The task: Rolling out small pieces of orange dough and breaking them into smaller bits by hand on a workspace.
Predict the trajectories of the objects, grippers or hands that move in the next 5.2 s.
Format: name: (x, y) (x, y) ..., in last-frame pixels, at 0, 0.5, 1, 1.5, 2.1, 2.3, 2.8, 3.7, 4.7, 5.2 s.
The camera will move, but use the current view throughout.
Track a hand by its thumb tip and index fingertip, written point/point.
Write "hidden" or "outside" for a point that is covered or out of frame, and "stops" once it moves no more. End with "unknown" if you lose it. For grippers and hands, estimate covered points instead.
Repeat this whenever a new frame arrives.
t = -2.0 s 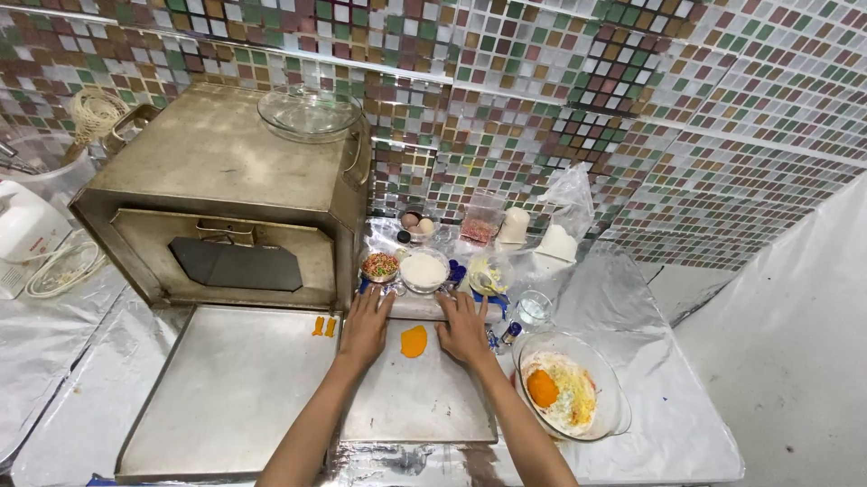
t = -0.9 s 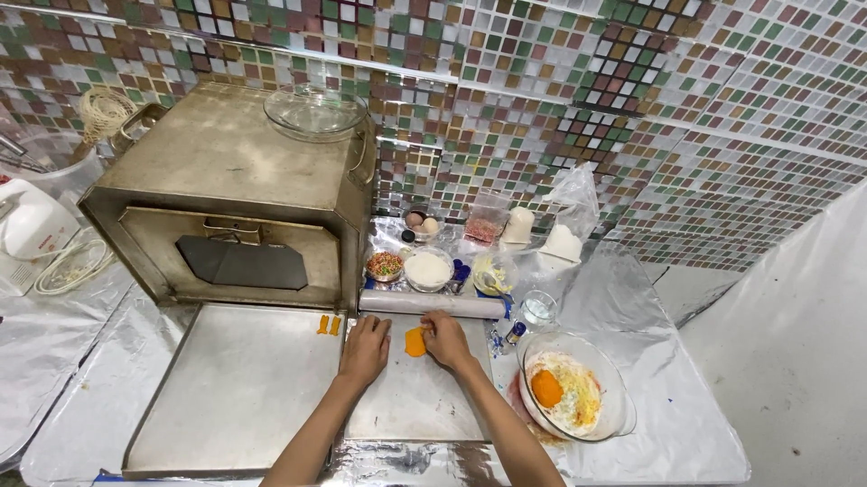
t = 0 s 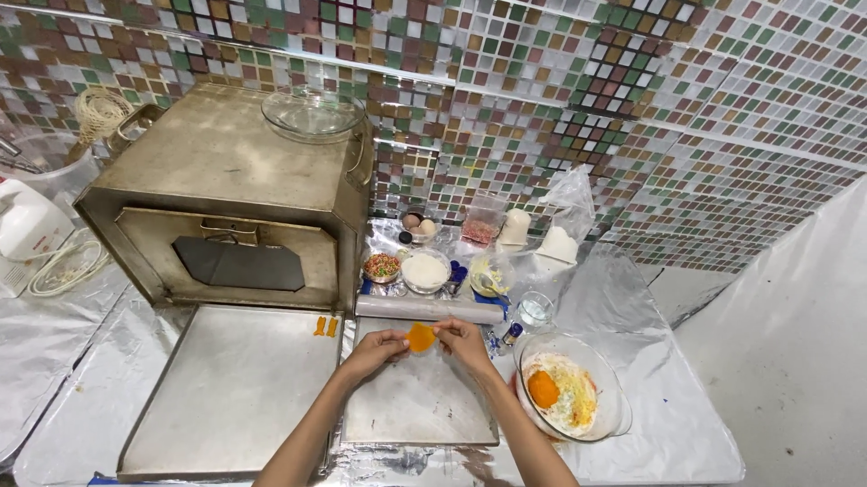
pale grey rolling pin: (429, 310) (429, 310) (429, 310) (429, 310) (429, 315) (430, 317) (430, 328) (427, 331) (425, 346) (425, 350)
left hand: (411, 343)/(413, 338) (403, 346)/(407, 345) (400, 346)/(402, 347) (398, 343)/(397, 341) (395, 342)/(396, 335) (394, 341)/(396, 335) (393, 325)/(395, 325) (402, 322)/(393, 302) (400, 346)/(387, 319) (401, 361)/(386, 328)
right hand: (433, 329)/(431, 327) (436, 352)/(433, 346) (438, 351)/(433, 348) (442, 339)/(439, 336) (440, 327)/(439, 305) (439, 331)/(437, 308) (442, 343)/(434, 317) (422, 322)/(428, 307) (422, 349)/(432, 322) (420, 360)/(433, 326)

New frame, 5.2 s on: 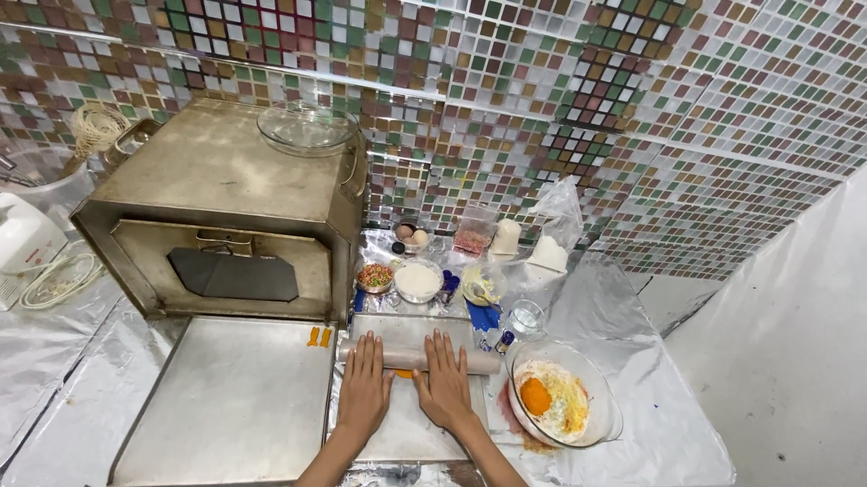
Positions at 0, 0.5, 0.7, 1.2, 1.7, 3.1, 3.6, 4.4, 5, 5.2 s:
pale grey rolling pin: (419, 358) (420, 367) (419, 372) (420, 371) (418, 358) (420, 335) (420, 338) (418, 352) (419, 366) (419, 367)
left hand: (394, 370)/(380, 337) (392, 392)/(377, 357) (390, 393)/(377, 360) (392, 392)/(376, 357) (393, 373)/(377, 339) (397, 325)/(383, 308) (395, 328)/(383, 310) (393, 362)/(379, 331) (394, 392)/(378, 359) (396, 393)/(378, 359)
right hand: (414, 368)/(426, 334) (414, 392)/(426, 354) (414, 403)/(427, 363) (413, 402)/(426, 362) (409, 382)/(424, 343) (413, 323)/(421, 310) (418, 320)/(428, 313) (414, 362)/(429, 329) (416, 395)/(430, 357) (414, 399)/(430, 359)

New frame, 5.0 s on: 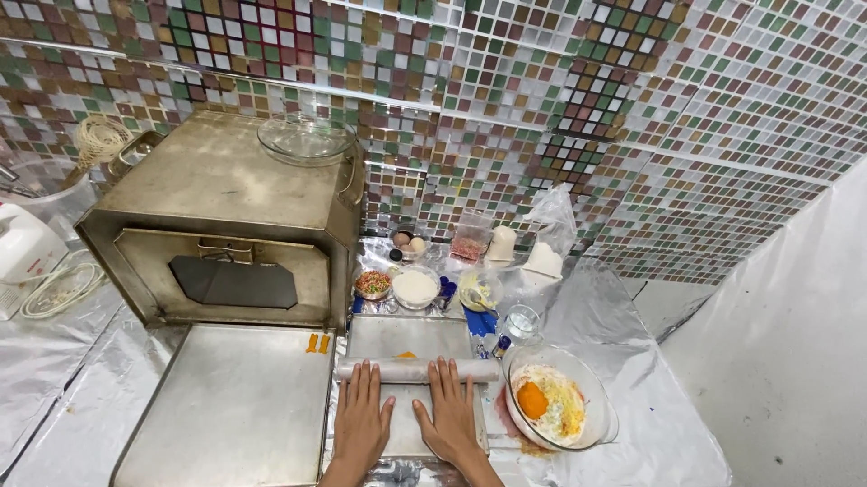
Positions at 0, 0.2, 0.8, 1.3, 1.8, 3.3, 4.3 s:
pale grey rolling pin: (417, 371) (418, 372) (418, 365) (418, 350) (420, 341) (417, 362) (418, 372)
left hand: (393, 398)/(377, 364) (395, 398)/(377, 365) (399, 378)/(379, 347) (397, 344)/(381, 317) (396, 329)/(384, 314) (393, 379)/(381, 346) (396, 400)/(380, 366)
right hand: (415, 400)/(428, 362) (413, 404)/(429, 364) (414, 388)/(429, 351) (416, 346)/(428, 322) (414, 328)/(423, 320) (411, 386)/(426, 347) (409, 404)/(428, 363)

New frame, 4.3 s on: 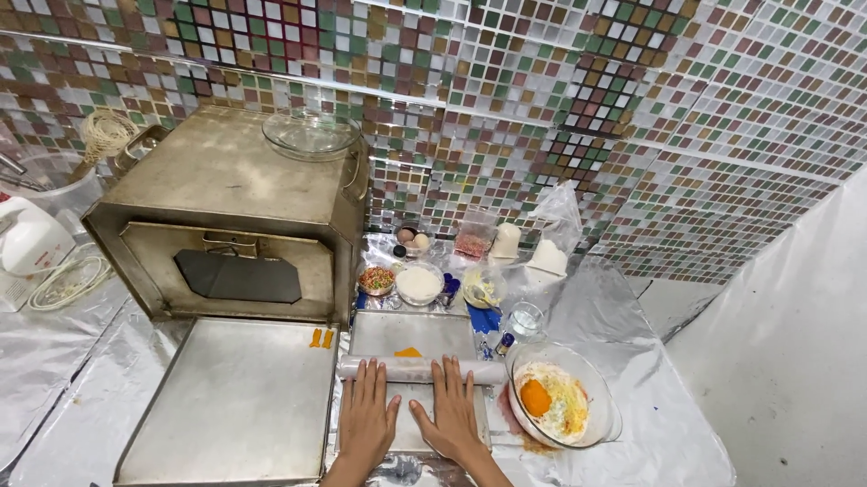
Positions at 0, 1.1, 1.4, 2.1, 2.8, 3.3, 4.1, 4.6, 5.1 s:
pale grey rolling pin: (421, 369) (421, 354) (423, 345) (421, 339) (420, 342) (419, 350) (420, 362) stops
left hand: (399, 396)/(383, 362) (404, 360)/(387, 326) (403, 342)/(388, 313) (399, 322)/(389, 314) (397, 331)/(389, 316) (396, 355)/(387, 324) (395, 383)/(387, 348) (396, 400)/(386, 364) (398, 401)/(385, 365)
right hand: (412, 400)/(431, 360) (412, 365)/(428, 329) (416, 340)/(429, 315) (416, 320)/(421, 316) (416, 331)/(424, 314) (412, 356)/(427, 322) (409, 388)/(427, 345) (409, 405)/(427, 362) (409, 407)/(427, 362)

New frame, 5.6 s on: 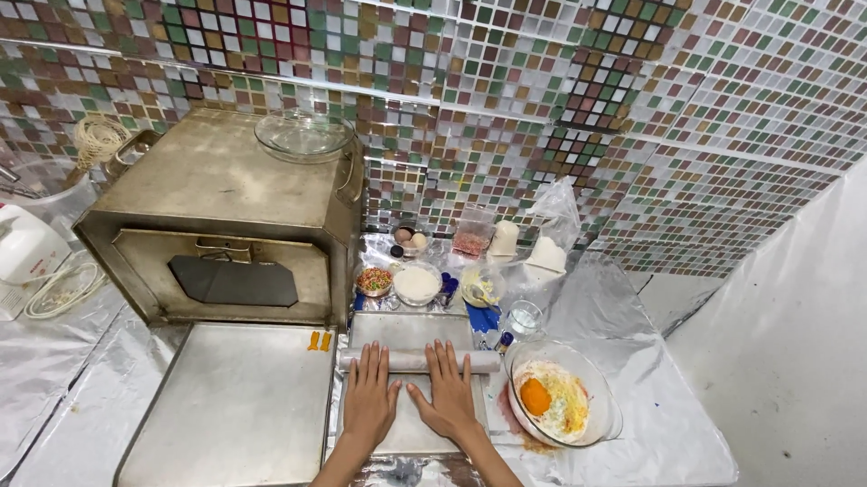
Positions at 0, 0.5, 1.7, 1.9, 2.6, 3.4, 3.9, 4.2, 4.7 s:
pale grey rolling pin: (420, 361) (419, 349) (420, 341) (420, 341) (417, 347) (417, 362) (419, 370) stops
left hand: (400, 379)/(387, 346) (400, 351)/(386, 321) (397, 330)/(388, 313) (397, 334)/(388, 314) (394, 341)/(379, 323) (392, 381)/(381, 349) (397, 403)/(381, 368) (401, 400)/(384, 367) (406, 405)/(387, 368)
right hand: (408, 384)/(425, 344) (411, 350)/(424, 321) (411, 328)/(419, 311) (413, 327)/(425, 308) (412, 343)/(422, 323) (409, 384)/(425, 345) (410, 404)/(427, 361) (411, 409)/(427, 368) (410, 415)/(427, 371)

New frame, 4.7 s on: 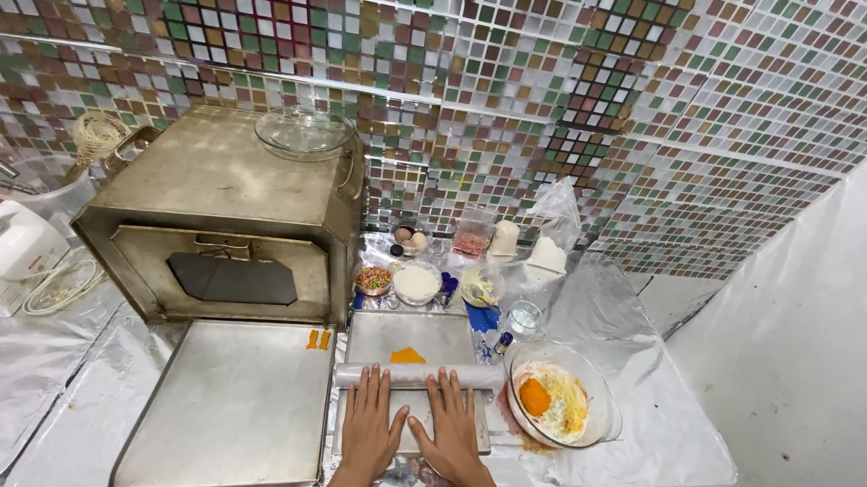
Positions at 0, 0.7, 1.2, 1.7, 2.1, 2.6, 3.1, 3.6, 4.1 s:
pale grey rolling pin: (420, 376) (418, 358) (418, 344) (418, 337) (418, 339) (416, 343) (417, 354) (417, 364) (418, 370)
left hand: (407, 406)/(388, 369) (406, 370)/(389, 338) (404, 339)/(390, 316) (402, 321)/(389, 304) (401, 326)/(389, 307) (401, 340)/(389, 318) (400, 365)/(388, 333) (401, 390)/(388, 354) (401, 398)/(388, 364)
right hand: (410, 417)/(427, 373) (407, 379)/(425, 342) (410, 344)/(423, 322) (411, 326)/(422, 310) (409, 328)/(423, 310) (417, 327)/(429, 318) (410, 358)/(432, 327) (410, 385)/(433, 345) (412, 401)/(435, 358)

